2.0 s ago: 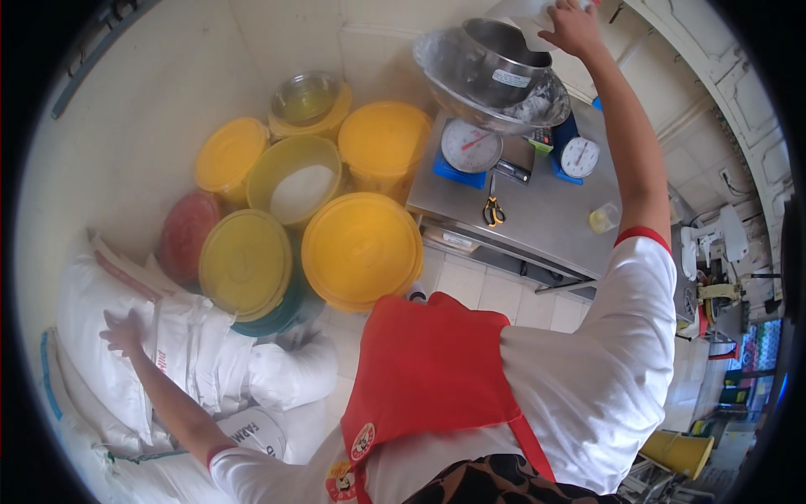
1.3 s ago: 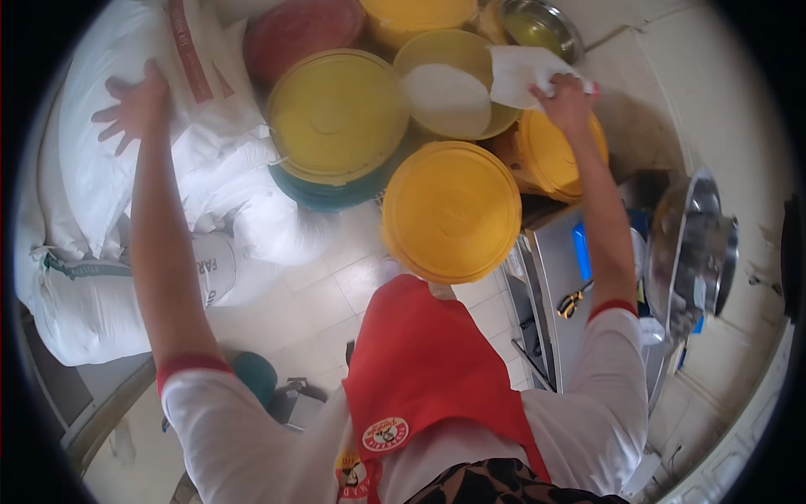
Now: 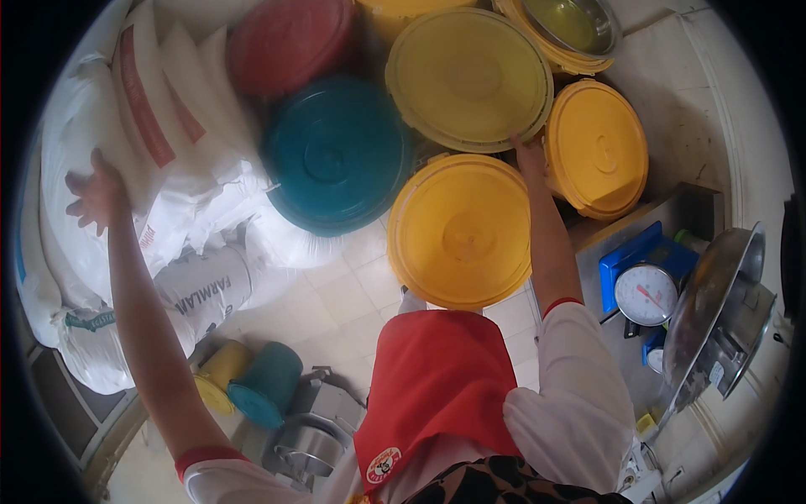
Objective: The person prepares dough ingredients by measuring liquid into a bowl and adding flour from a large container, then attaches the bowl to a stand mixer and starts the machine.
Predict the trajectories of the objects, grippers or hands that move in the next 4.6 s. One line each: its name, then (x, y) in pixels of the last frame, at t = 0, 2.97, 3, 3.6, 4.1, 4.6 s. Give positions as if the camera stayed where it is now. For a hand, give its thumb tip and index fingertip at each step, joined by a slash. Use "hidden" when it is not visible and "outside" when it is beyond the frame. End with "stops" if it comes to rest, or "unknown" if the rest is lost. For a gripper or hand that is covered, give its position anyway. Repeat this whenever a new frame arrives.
cream plastic flour scoop: hidden (436, 225) (437, 225) (481, 249) (741, 422) (753, 387)
left hand: (98, 145)/(70, 178) (98, 144)/(69, 173) (99, 143)/(71, 173) (103, 135)/(75, 161) (99, 133)/(72, 162) (104, 127)/(76, 156)
right hand: (510, 137)/(524, 147) (451, 243)/(460, 244) (454, 244)/(463, 244) (508, 288)/(505, 286) (710, 474)/(709, 451) unknown

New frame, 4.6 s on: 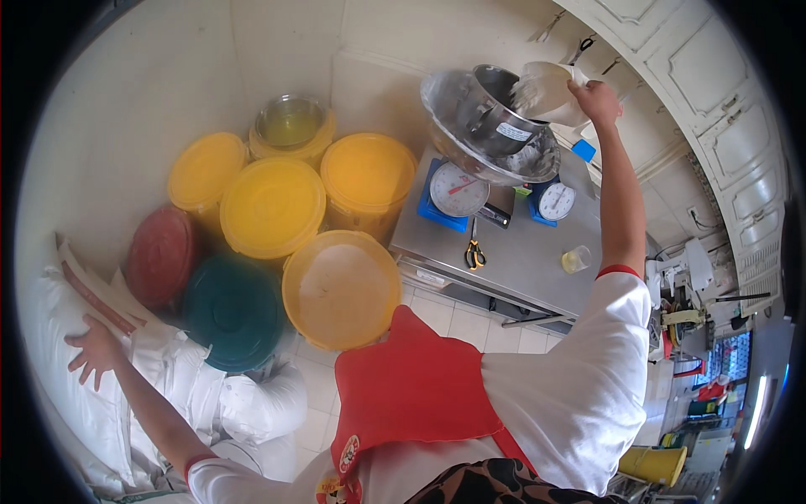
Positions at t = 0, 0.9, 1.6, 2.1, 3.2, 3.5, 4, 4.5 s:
cream plastic flour scoop: (552, 93) (537, 86) (552, 59) (321, 207) (359, 279) (357, 261) (560, 92) (549, 90)
right hand: (571, 84)/(586, 93) (549, 83)/(566, 81) (580, 69)/(597, 81) (336, 215)/(342, 199) (380, 285)/(388, 281) (387, 269)/(390, 274) (599, 112)/(588, 123) (561, 89)/(576, 92)

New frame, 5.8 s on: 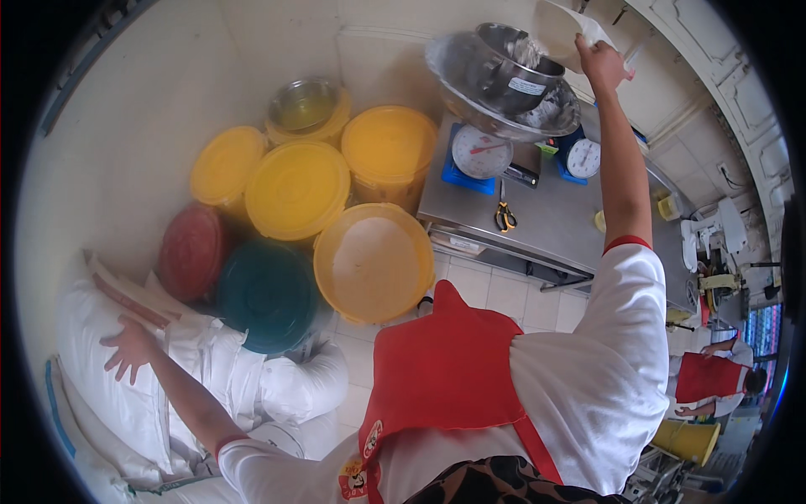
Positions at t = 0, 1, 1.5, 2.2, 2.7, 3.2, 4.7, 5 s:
yellow bucket lid: (297, 189) (297, 189) (298, 193) (377, 262) (378, 259) (377, 266) stops
cream plastic flour scoop: (564, 35) (367, 274) (369, 269) hidden hidden hidden hidden hidden
steel mixer bowl: (514, 71) (514, 71) (514, 71) (514, 71) (514, 71) (514, 71) (655, 101) (657, 179)
left hand: (116, 316)/(100, 343) (120, 319)/(101, 348) (120, 319)/(103, 349) (118, 316)/(101, 348) (339, 346)/(326, 339) (465, 94)/(448, 82) (654, 118)/(643, 120) (663, 165)/(656, 168)
right hand: (573, 40)/(592, 48) (363, 274)/(364, 260) (323, 199)/(330, 203) (426, 286)/(436, 284) (428, 301)/(426, 293) (564, 363)/(566, 367) (593, 373)/(590, 380) (641, 354)/(639, 357)

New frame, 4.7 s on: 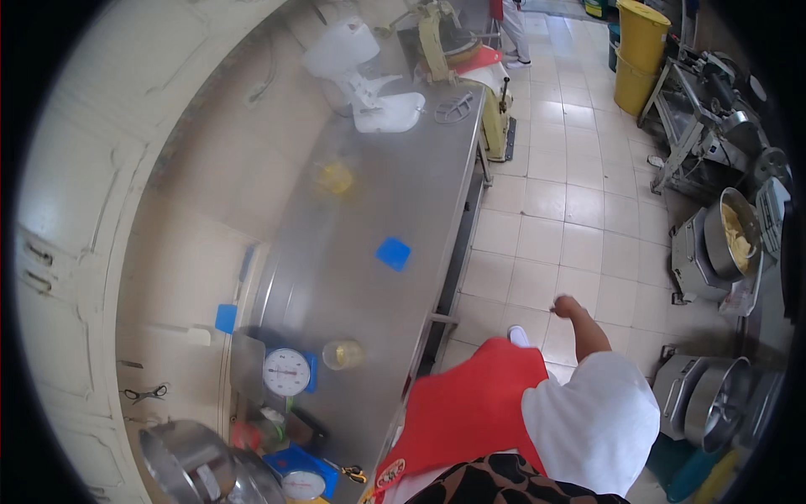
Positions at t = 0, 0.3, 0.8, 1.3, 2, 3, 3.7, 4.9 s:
steel mixer bowl: (191, 464) (262, 361) (375, 198) (403, 147) (406, 134) (416, 98) stops
metal mixer paddle: (455, 108) (455, 108) (455, 108) (447, 106) (458, 99) (428, 40) (409, 41) (412, 42)
left hand: (215, 499)/(222, 499) (237, 410)/(246, 417) (356, 216)/(357, 219) (396, 162)/(399, 164) (411, 144)/(412, 149) (422, 41)/(418, 44) (414, 49)/(407, 48) (401, 48)/(396, 52)
right hand: (548, 310)/(558, 308) (531, 240)/(536, 235) (552, 194)/(558, 191) (466, 119)/(472, 116) (467, 102)/(467, 104) (436, 42)/(429, 43) (418, 42)/(413, 41) (418, 46)/(413, 42)

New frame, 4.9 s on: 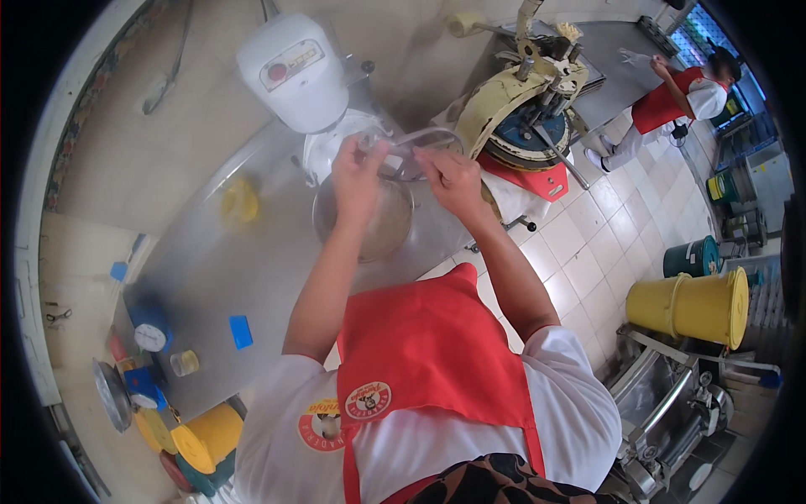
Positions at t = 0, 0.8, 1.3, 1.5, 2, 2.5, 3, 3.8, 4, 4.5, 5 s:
steel mixer bowl: (365, 214) (365, 214) (365, 214) (365, 214) (363, 196) (347, 159) (347, 141) (359, 162) (350, 169) (347, 158) (347, 158)
metal mixer paddle: (413, 151) (369, 210) (352, 152) stops
left hand: (385, 145)/(378, 138) (373, 215)/(364, 204) (317, 244)/(305, 233) (316, 239)/(312, 240) (333, 215)/(332, 227) (319, 181)/(317, 194) (309, 158)/(307, 170) (303, 181)/(307, 183) (313, 199)/(319, 205) (318, 283)/(321, 286) (307, 268)/(309, 268)
right hand: (422, 161)/(422, 146) (430, 186)/(430, 175) (448, 208)/(455, 187) (452, 189)/(448, 191) (423, 166)/(425, 179) (406, 120)/(416, 120) (408, 96)/(417, 99) (391, 115)/(401, 120) (375, 113)/(384, 118) (371, 113)/(377, 116) (362, 146)/(360, 125)

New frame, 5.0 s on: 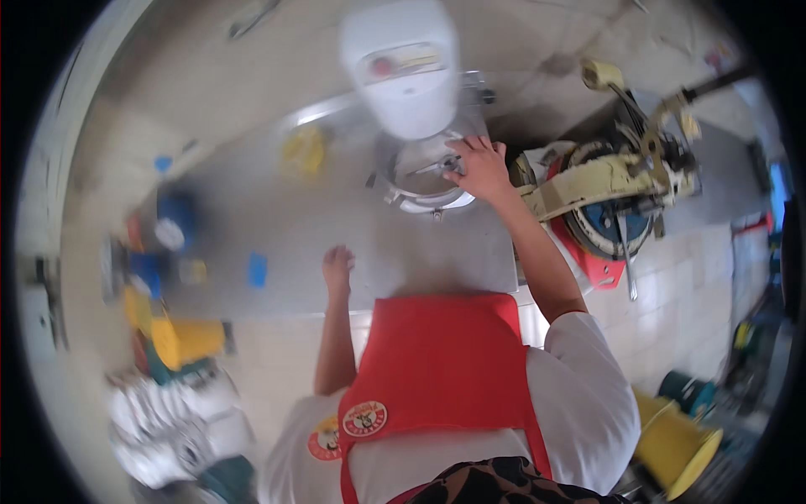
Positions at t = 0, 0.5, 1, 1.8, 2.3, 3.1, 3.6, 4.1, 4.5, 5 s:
metal mixer paddle: (436, 165) (429, 145) (434, 156) (425, 152) (416, 163) (393, 158) (428, 154) (467, 126) hidden hidden
mixer lift lever with black knob: (487, 96) (487, 96) (487, 96) (487, 96) (487, 96) (487, 96) (487, 96) (478, 74) (480, 53) (498, 100)
left hand: (343, 248)/(346, 248) (354, 244)/(360, 243) (357, 263)/(360, 260) (339, 312)/(345, 310) (326, 322)/(331, 322) (318, 274)/(320, 270) (385, 65)/(377, 40) (402, 55)/(397, 32) (393, 55)/(390, 33) (407, 57)/(406, 33)
right hand: (448, 165)/(456, 141) (438, 143)/(450, 124) (440, 121)/(459, 107) (434, 109)/(442, 96) (421, 105)/(438, 91) (418, 130)/(420, 111) (451, 134)/(451, 114) (464, 84)/(466, 81) (470, 59)/(477, 59) (545, 310)/(550, 315)

